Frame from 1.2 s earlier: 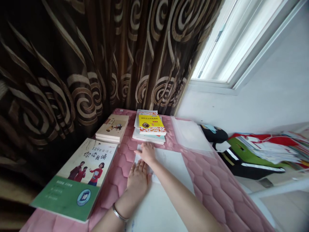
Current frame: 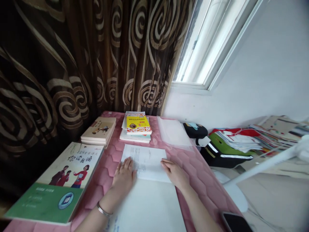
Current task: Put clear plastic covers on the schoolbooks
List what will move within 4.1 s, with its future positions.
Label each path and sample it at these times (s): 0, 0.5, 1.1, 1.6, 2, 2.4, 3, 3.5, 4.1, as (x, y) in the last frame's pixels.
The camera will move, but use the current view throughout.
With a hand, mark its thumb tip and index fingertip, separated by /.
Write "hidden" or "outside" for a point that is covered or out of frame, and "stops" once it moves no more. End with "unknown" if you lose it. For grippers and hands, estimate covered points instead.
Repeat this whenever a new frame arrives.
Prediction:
left hand: (132, 170)/(133, 161) (168, 174)/(166, 163) (168, 174)/(165, 163) (169, 173)/(165, 163) (169, 174)/(165, 163) (169, 174)/(165, 163) (139, 155)/(140, 147) (139, 154)/(135, 143) (131, 158)/(132, 149)
right hand: (162, 163)/(158, 163) (165, 161)/(162, 161) (163, 147)/(168, 151) (164, 158)/(169, 158) (163, 147)/(169, 149) (164, 158)/(168, 153) unknown

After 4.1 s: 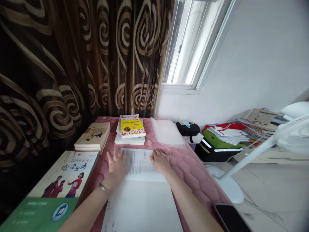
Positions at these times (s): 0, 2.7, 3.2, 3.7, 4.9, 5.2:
blue math textbook in clear plastic cover: (141, 180) (150, 176) (146, 175) (126, 177) (131, 176) (131, 176)
left hand: (126, 161)/(127, 152) (157, 189)/(154, 173) (152, 183)/(153, 173) unknown

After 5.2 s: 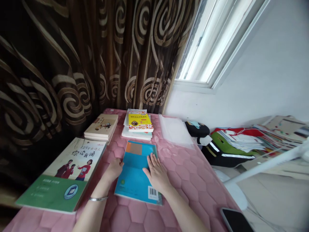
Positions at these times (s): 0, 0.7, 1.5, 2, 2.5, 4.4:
blue math textbook in clear plastic cover: (139, 168) (139, 168) (139, 168) (139, 168) (139, 168) (149, 169)
left hand: (121, 162)/(122, 166) (124, 165)/(125, 166) (126, 165)/(126, 166) (126, 166)/(127, 167) (126, 164)/(127, 168) (131, 154)/(128, 151)
right hand: (142, 167)/(147, 156) (149, 149)/(154, 144) (139, 180)/(146, 163) (130, 179)/(130, 165) (149, 154)/(152, 146) unknown

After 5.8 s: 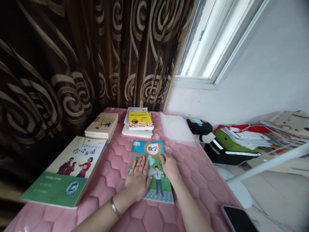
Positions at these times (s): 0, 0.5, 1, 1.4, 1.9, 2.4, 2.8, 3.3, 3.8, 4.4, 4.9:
blue math textbook in clear plastic cover: (149, 168) (149, 168) (149, 167) (148, 161) stops
left hand: (151, 174)/(147, 160) (145, 173)/(142, 161) (147, 149)/(144, 141) (148, 148)/(145, 140) (146, 151)/(145, 142) (146, 154)/(144, 144) (139, 160)/(140, 150) (146, 179)/(152, 169) (139, 190)/(145, 181) (132, 187)/(136, 183) (126, 187)/(131, 184)
right hand: (162, 155)/(161, 156) (162, 155)/(161, 155) (163, 155)/(160, 153) (161, 151)/(161, 150) (142, 145)/(141, 140) (150, 145)/(152, 140) (140, 159)/(141, 149) (152, 172)/(153, 160) (149, 176)/(148, 164) (154, 190)/(148, 177) (171, 190)/(161, 179)

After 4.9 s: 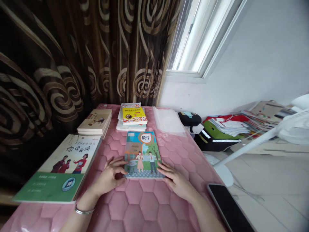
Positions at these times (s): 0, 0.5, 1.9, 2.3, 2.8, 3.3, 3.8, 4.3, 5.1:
blue math textbook in clear plastic cover: (142, 153) (142, 153) (143, 155) (141, 162) (143, 151) (143, 148) stops
left hand: (122, 178)/(127, 176) (138, 179)/(143, 173) (123, 179)/(128, 173) (110, 165)/(114, 157) (119, 151)/(119, 144) (123, 154)/(122, 150) (120, 162)/(120, 152) (117, 163)/(119, 152) (131, 163)/(134, 160)
right hand: (164, 177)/(155, 168) (148, 179)/(147, 172) (146, 138)/(148, 135) (158, 148)/(163, 147) (163, 152)/(166, 156) (163, 151)/(165, 155) (165, 153)/(165, 153) (166, 159)/(165, 158) (144, 164)/(145, 159)

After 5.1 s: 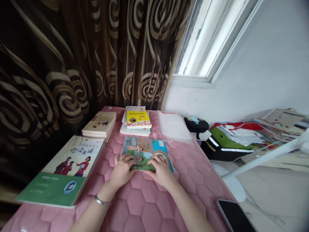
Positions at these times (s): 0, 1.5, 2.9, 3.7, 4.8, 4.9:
blue math textbook in clear plastic cover: (146, 153) (146, 153) (145, 153) (149, 166) (141, 159) (141, 158)
left hand: (134, 169)/(137, 166) (138, 170)/(142, 164) (123, 168)/(129, 163) (120, 159)/(121, 152) (122, 154)/(125, 156) (123, 153)/(126, 155)
right hand: (148, 171)/(148, 165) (145, 173)/(147, 166) (150, 141)/(149, 138) (156, 152)/(160, 158) (154, 159)/(154, 160) (155, 158)/(154, 152)

